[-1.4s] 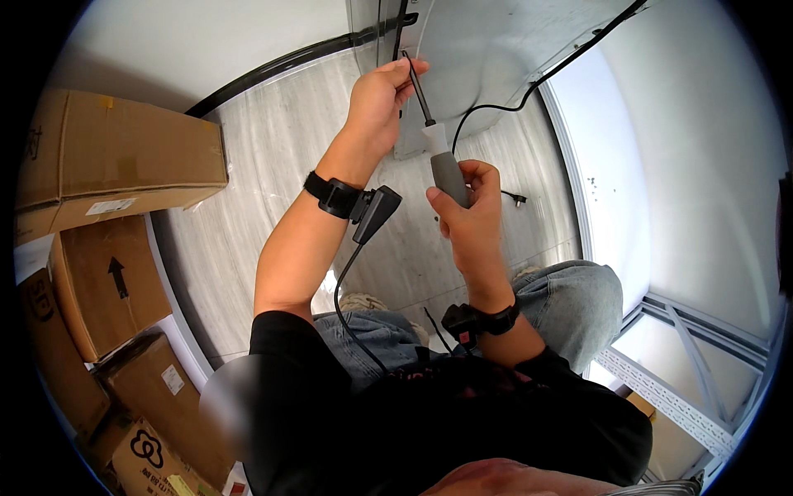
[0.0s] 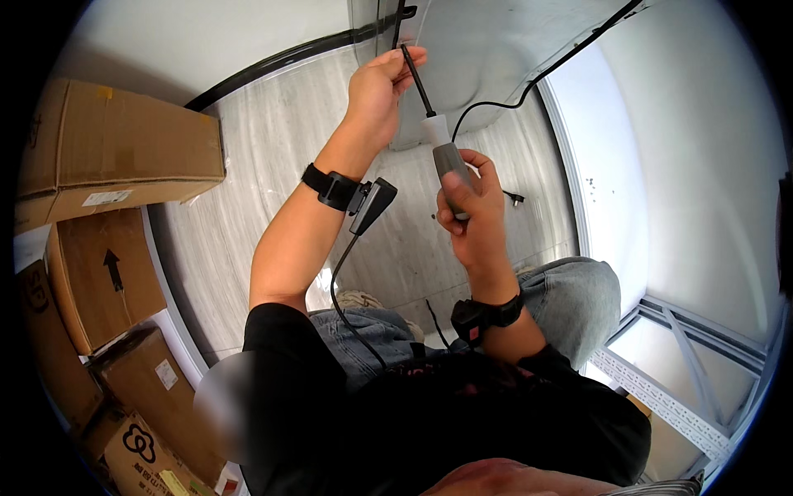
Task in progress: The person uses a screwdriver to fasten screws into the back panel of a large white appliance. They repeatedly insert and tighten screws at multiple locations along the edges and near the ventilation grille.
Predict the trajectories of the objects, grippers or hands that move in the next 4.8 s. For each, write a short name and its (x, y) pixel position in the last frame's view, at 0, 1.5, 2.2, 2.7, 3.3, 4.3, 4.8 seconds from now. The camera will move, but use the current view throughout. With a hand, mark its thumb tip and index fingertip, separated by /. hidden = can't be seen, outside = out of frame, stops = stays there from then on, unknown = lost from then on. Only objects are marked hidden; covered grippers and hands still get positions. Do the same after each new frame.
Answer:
gray and white screwdriver: (437, 131) (444, 130) (502, 127) (655, 89) (671, 190) (608, 218) (567, 173)
left hand: (396, 52)/(420, 51) (395, 49)/(418, 45) (398, 58)/(417, 54) (437, 84)/(448, 83) (581, 177)/(582, 175) (573, 159)/(572, 163) (515, 130)/(520, 133)
right hand: (451, 175)/(454, 161) (475, 165)/(454, 157) (534, 169)/(509, 149) (691, 146)/(658, 102) (676, 213)/(671, 199) (613, 237)/(613, 226) (583, 194)/(578, 178)

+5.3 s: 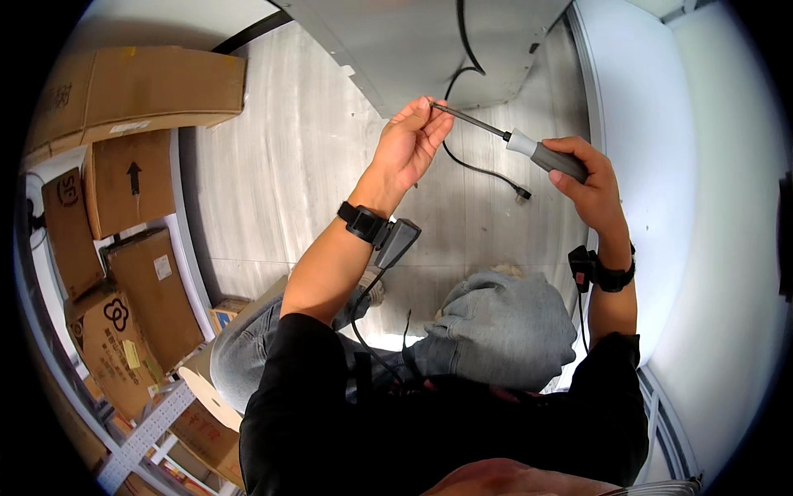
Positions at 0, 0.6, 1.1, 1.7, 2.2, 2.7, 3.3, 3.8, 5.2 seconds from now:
gray and white screwdriver: (522, 144) (394, 77) (382, 146) (369, 135) (365, 126) stops
small metal screw: (431, 104) (349, 69) (356, 69) (359, 57) (356, 51) (348, 48) stops
left hand: (422, 102)/(433, 104) (340, 66)/(354, 68) (351, 65)/(367, 68) (354, 54)/(367, 54) (351, 51)/(366, 50) stops
right hand: (555, 175)/(548, 150) (446, 100)/(438, 71) (384, 187)/(402, 163) (363, 176)/(383, 154) (359, 167)/(380, 146) (361, 162)/(380, 141) (352, 161)/(374, 142) (370, 154)/(386, 145) (354, 153)/(384, 147)

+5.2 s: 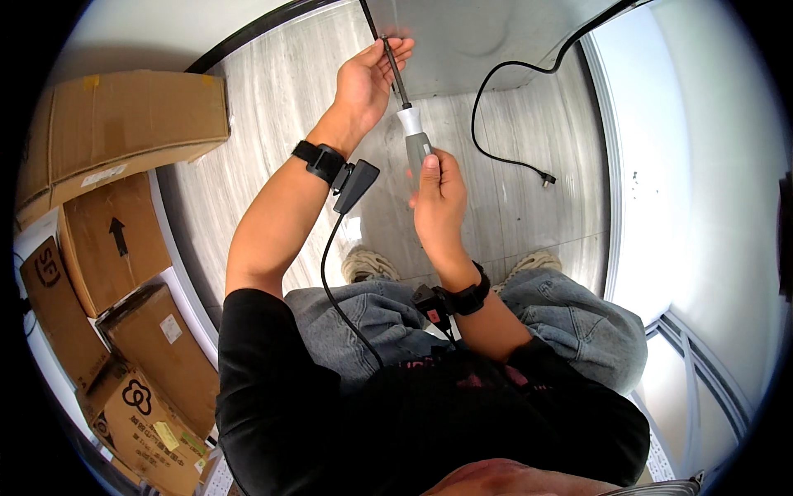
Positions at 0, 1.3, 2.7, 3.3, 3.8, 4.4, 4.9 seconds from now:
gray and white screwdriver: (410, 122) (408, 119) (441, 117) (652, 117) (668, 212) (651, 233) (645, 225)
left hand: (375, 40)/(400, 40) (377, 44)/(402, 38) (378, 50)/(398, 44) (485, 105)/(493, 111) (605, 168)/(604, 162) (616, 169)/(619, 168) (621, 170)/(623, 169)
right hand: (413, 158)/(435, 148) (428, 149)/(418, 153) (472, 148)/(447, 156) (697, 154)/(686, 141) (669, 234)/(665, 229) (648, 252)/(647, 246) (643, 246)/(644, 239)

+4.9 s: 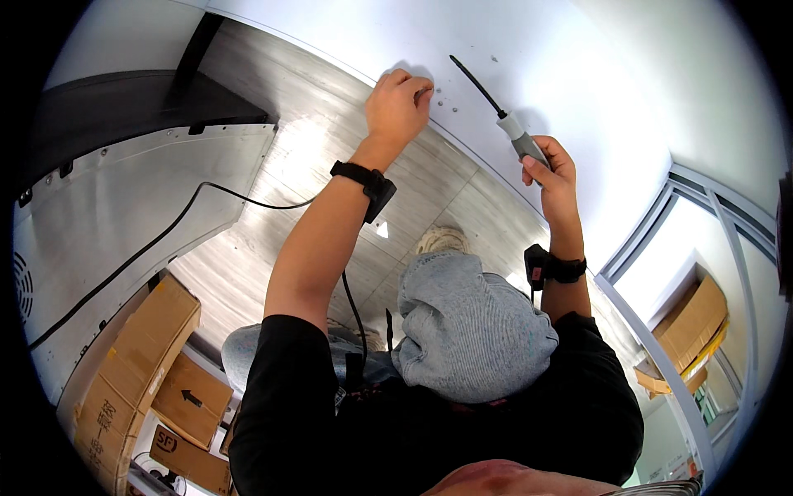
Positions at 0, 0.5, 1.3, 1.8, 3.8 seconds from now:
gray and white screwdriver: (511, 126) (414, 146) (234, 227) (213, 262) (239, 260)
small metal screw: hidden (314, 127) (221, 230) (219, 232) (205, 223)
left hand: (426, 92)/(427, 87) (306, 129)/(311, 128) (221, 233)/(219, 232) (219, 233)/(221, 232) (203, 226)/(206, 220)
right hand: (525, 159)/(525, 146) (447, 169)/(443, 146) (251, 226)/(237, 208) (232, 262)/(217, 250) (255, 280)/(257, 264)

